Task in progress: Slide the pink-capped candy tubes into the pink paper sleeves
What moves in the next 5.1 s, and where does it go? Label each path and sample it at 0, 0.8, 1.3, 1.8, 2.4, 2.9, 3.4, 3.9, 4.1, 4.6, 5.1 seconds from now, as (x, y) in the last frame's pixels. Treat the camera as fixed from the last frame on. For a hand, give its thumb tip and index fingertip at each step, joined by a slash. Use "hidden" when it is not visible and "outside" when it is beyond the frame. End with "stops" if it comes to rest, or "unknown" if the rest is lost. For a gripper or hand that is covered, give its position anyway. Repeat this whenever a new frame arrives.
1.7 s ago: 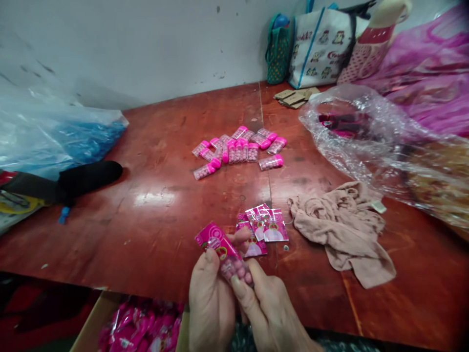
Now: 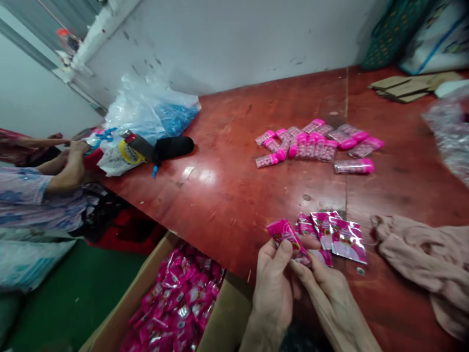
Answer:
pink printed sleeve: (349, 241) (349, 241) (348, 231) (340, 229) (342, 233) (409, 169) (322, 142) (365, 115) (352, 123) (371, 147) (356, 190)
pile of pink-capped candy tubes: (314, 145) (314, 145) (314, 145) (314, 145) (314, 145) (314, 145) (316, 141) (314, 153) (313, 160) (329, 163) (339, 157)
pink-capped candy tube: (270, 159) (270, 159) (270, 159) (270, 159) (270, 159) (270, 159) (279, 180) (272, 205) stops
beige cloth: (429, 264) outside outside stops
right hand: (294, 263)/(287, 267) outside (350, 243)/(347, 245) (366, 252)/(353, 241) (371, 247)/(358, 266) (451, 174)/(410, 196) (332, 145)/(333, 144) (374, 110)/(374, 111) (361, 121)/(361, 120) (394, 148)/(367, 158) (385, 195)/(369, 209)

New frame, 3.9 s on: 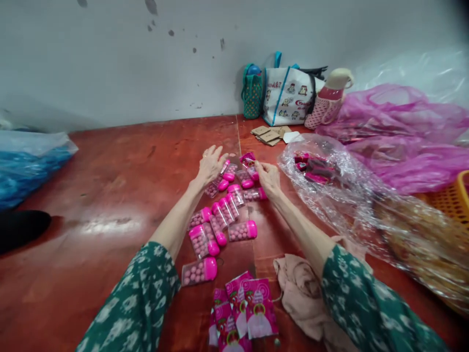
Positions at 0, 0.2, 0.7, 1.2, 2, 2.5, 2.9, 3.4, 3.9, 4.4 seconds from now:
pink printed sleeve: (250, 164) (244, 170) (250, 211) (247, 270) (238, 297) (238, 304) (224, 297) (193, 295) (193, 299) (213, 305)
pink-capped candy tube: (243, 231) (243, 231) (243, 231) (243, 231) (243, 231) (243, 231) (243, 231) (255, 231) (248, 280) (262, 279)
pile of pink-capped candy tubes: (224, 200) (225, 206) (223, 231) (226, 223) stops
left hand: (227, 157)/(226, 151) (239, 177)/(238, 169) (234, 209)/(243, 210) (236, 253)/(243, 265) (231, 280)/(238, 292) (230, 294)/(226, 289) (218, 301)/(212, 291) (179, 299)/(175, 294) (186, 308)/(175, 301) (209, 310)/(207, 307)
right hand: (253, 162)/(254, 161) (247, 170)/(249, 167) (261, 217)/(251, 221) (265, 275)/(260, 292) (254, 297)/(251, 307) (261, 292)/(256, 314) (244, 299)/(241, 322) (251, 254)/(247, 254) (251, 340)/(255, 304) (262, 326)/(266, 293)

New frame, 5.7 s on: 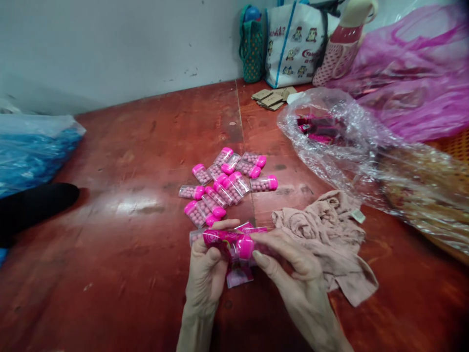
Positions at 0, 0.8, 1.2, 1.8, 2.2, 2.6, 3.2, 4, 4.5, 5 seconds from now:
pink printed sleeve: (223, 238) (222, 232) (225, 233) (230, 229) (225, 226) (246, 235) (224, 221) (230, 219) (228, 228) (204, 226)
pink-capped candy tube: (254, 248) (255, 243) (262, 247) (262, 245) (250, 246) (257, 265) (246, 251) (245, 249) (246, 256) (263, 241)
left hand: (220, 243)/(227, 226) (232, 233)/(218, 214) (245, 231)/(243, 219) (256, 233)/(257, 228) (250, 232)/(255, 229) (267, 251)/(268, 264) (231, 229)/(249, 230) (225, 241)/(247, 229) (227, 241)/(253, 235) (205, 230)/(219, 227)
right hand: (258, 256)/(249, 237) (257, 248)/(256, 230) (259, 250)/(258, 237) (259, 248)/(258, 240) (256, 254)/(248, 239) (257, 229)/(254, 231) (255, 259)/(254, 260) (253, 254)/(247, 273) (254, 261)/(244, 265) (275, 256)/(268, 251)

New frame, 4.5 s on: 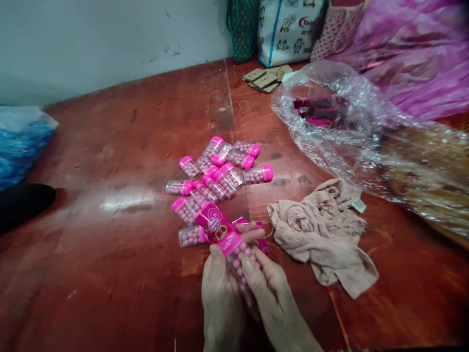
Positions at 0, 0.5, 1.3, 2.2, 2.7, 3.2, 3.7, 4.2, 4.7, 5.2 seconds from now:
pink printed sleeve: (218, 227) (190, 227) (233, 241) (227, 246) (232, 241) (235, 238) (238, 250) (226, 247) (223, 250) (223, 252)
pink-capped candy tube: (239, 255) (258, 237) (258, 228) stops
left hand: (217, 242)/(247, 233) (191, 231)/(207, 227) (225, 251)/(209, 237) (214, 251)/(219, 252) (216, 244)/(222, 226) (219, 240)/(229, 221) (233, 252)/(229, 227) (223, 239)/(230, 236) (220, 246)/(226, 238) (220, 245)/(222, 241)
right hand: (248, 262)/(238, 264) (271, 253)/(264, 248) (256, 238)/(255, 253) (243, 253)/(245, 245) (235, 258)/(246, 241) (245, 249)/(242, 249) (252, 243)/(254, 269) (240, 256)/(245, 247) (244, 258)/(235, 267) (240, 255)/(239, 268)

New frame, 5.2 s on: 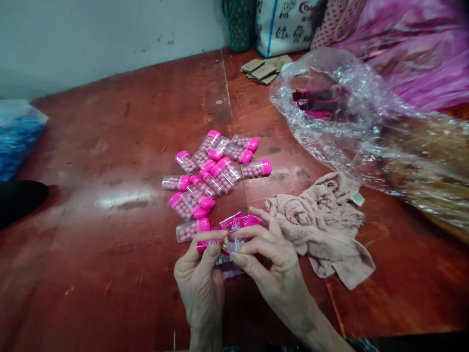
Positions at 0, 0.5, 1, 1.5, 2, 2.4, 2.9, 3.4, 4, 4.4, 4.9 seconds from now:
pink printed sleeve: (220, 247) (203, 247) (206, 259) (209, 240) (208, 229) (218, 231) (230, 225) (237, 225) (266, 234) (276, 235) (261, 232)
pink-capped candy tube: (255, 223) (253, 234) (250, 257) (246, 253) (246, 252) (249, 258) (249, 253) (248, 259) (258, 276) (255, 273) (250, 265)
left hand: (217, 241)/(219, 237) (197, 248)/(200, 240) (207, 257)/(205, 248) (211, 238)/(198, 221) (224, 236)/(233, 228) (229, 239)/(244, 237) (233, 239)/(251, 236) (244, 253)/(254, 244) (265, 282)/(267, 269) (263, 277)/(263, 263) (252, 267)/(245, 241)
right hand: (237, 250)/(237, 263) (253, 243)/(259, 226) (253, 272)/(252, 244) (250, 264)/(247, 240) (249, 265)/(248, 237) (245, 270)/(239, 249) (245, 262)/(242, 269) (252, 258)/(240, 275) (267, 257)/(268, 279) (262, 258)/(258, 263) (262, 255)/(255, 261)

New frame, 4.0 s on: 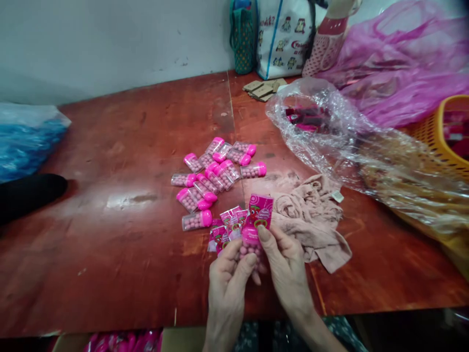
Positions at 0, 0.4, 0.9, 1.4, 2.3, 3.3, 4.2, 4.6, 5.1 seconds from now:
pink printed sleeve: (258, 217) (266, 218) (254, 216) (255, 215) (247, 218) (222, 217) (225, 226) (219, 226) (204, 251)
pink-capped candy tube: (250, 247) (248, 246) (244, 241) (241, 237) (241, 243) (238, 239) (236, 245) (229, 246) (212, 261)
left hand: (255, 254)/(258, 245) (254, 250)/(255, 242) (245, 244)/(241, 225) (250, 240)/(245, 232) (243, 238)/(230, 219) (233, 224)/(236, 224) (241, 236)/(253, 233) (223, 233)/(238, 232) (206, 256)/(217, 255)
right hand: (257, 232)/(258, 251) (253, 232)/(250, 239) (254, 231)/(248, 238) (249, 233)/(245, 233) (246, 233)/(239, 243) (246, 246)/(235, 246) (244, 261)/(244, 240) (226, 250)/(224, 264) (208, 271)/(206, 279)

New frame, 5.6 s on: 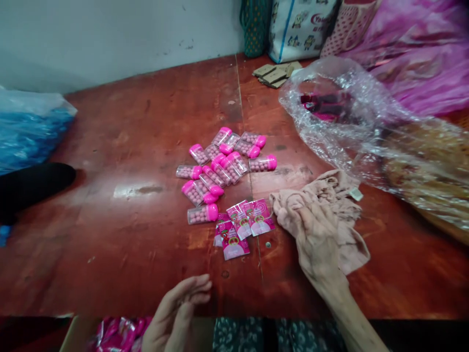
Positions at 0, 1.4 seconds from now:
pink printed sleeve: (260, 217) (247, 222)
beige cloth: (322, 213) (330, 220)
right hand: (293, 213)/(290, 216) (264, 245)/(257, 227)

